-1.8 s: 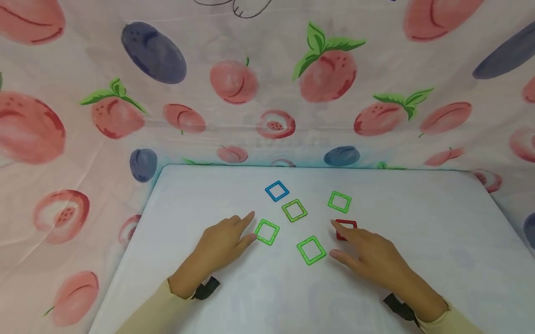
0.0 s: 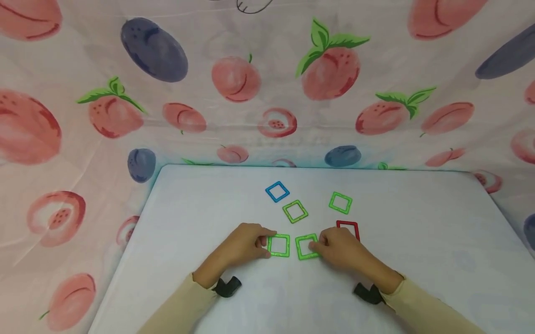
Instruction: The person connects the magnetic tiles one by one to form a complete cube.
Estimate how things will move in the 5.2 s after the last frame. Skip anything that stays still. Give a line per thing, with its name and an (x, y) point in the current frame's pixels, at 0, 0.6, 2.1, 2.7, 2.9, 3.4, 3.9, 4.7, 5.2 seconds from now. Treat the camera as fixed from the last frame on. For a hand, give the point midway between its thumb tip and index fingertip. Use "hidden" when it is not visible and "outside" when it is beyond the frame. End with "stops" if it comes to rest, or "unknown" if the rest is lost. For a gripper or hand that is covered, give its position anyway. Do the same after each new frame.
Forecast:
green square magnetic tile: (278, 245) (282, 246) (289, 252) stops
green square magnetic tile: (308, 247) (305, 244) (295, 237) stops
red square magnetic tile: (349, 230) (349, 230) (349, 230) (349, 230) (349, 230) (349, 230) (348, 231) (349, 232) (338, 239)
left hand: (275, 244) (278, 247) (283, 250) (284, 250) (280, 233) (283, 236) stops
right hand: (317, 251) (314, 247) (299, 240) (299, 233) (298, 235) (295, 232) (337, 218) (350, 235) (342, 239)

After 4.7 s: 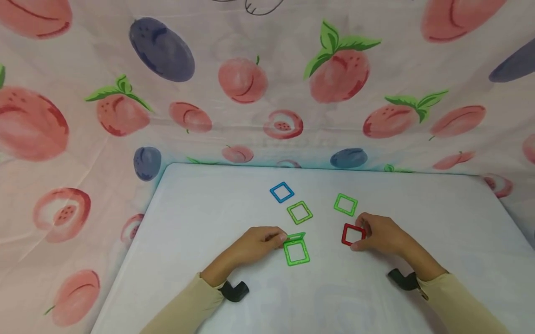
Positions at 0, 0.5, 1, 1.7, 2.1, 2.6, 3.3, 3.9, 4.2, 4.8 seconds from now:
green square magnetic tile: (295, 238) (295, 238) (295, 237) (294, 240) (292, 248) (292, 251) (290, 253) (294, 258) stops
red square magnetic tile: (354, 236) (342, 242) (317, 243) (308, 240) (304, 241) (301, 240) (299, 239) stops
yellow-green square magnetic tile: (299, 212) (299, 212) (299, 212) (299, 212) (299, 212) (299, 212) (299, 212) (299, 212) (299, 212) (311, 219)
right hand: (355, 239) (346, 243) (322, 249) (313, 245) (313, 241) (310, 238) (307, 240) (305, 234) (303, 230) (314, 227)

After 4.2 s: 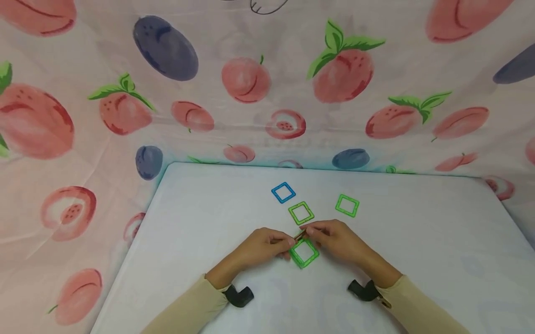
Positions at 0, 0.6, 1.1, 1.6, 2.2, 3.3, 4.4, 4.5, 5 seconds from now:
yellow-green square magnetic tile: (301, 212) (313, 220) (321, 232) (312, 243) (313, 241) (311, 239) (311, 239) (310, 238) (305, 234)
right hand: (305, 230) (315, 228) (324, 243) (318, 249) (317, 242) (317, 243) (315, 243) (315, 242) (315, 234)

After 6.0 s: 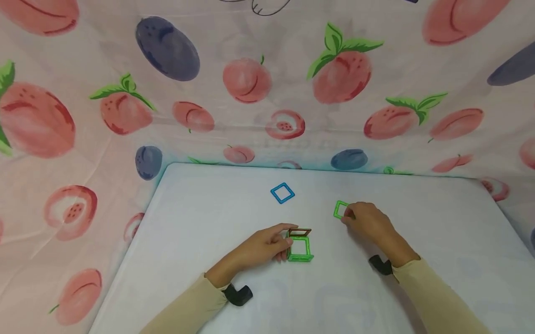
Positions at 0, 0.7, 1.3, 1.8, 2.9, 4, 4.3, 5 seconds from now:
green square magnetic tile: (344, 211) (317, 244) stops
blue square magnetic tile: (283, 193) (283, 193) (283, 193) (283, 193) (283, 193) (283, 193) (283, 193) (295, 202)
right hand: (345, 222) (315, 245) (313, 234) (308, 230) (308, 238) (308, 225) (304, 196) (300, 210)

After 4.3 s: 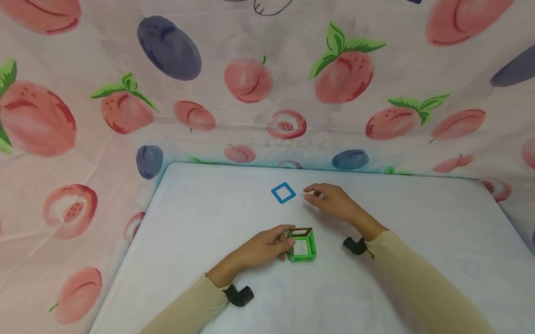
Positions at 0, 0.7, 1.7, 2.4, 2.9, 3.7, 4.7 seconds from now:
blue square magnetic tile: (283, 193) (296, 202) (308, 238) (302, 243) stops
right hand: (305, 196) (301, 211) (314, 252) (310, 230) (308, 245) (308, 246) (307, 253)

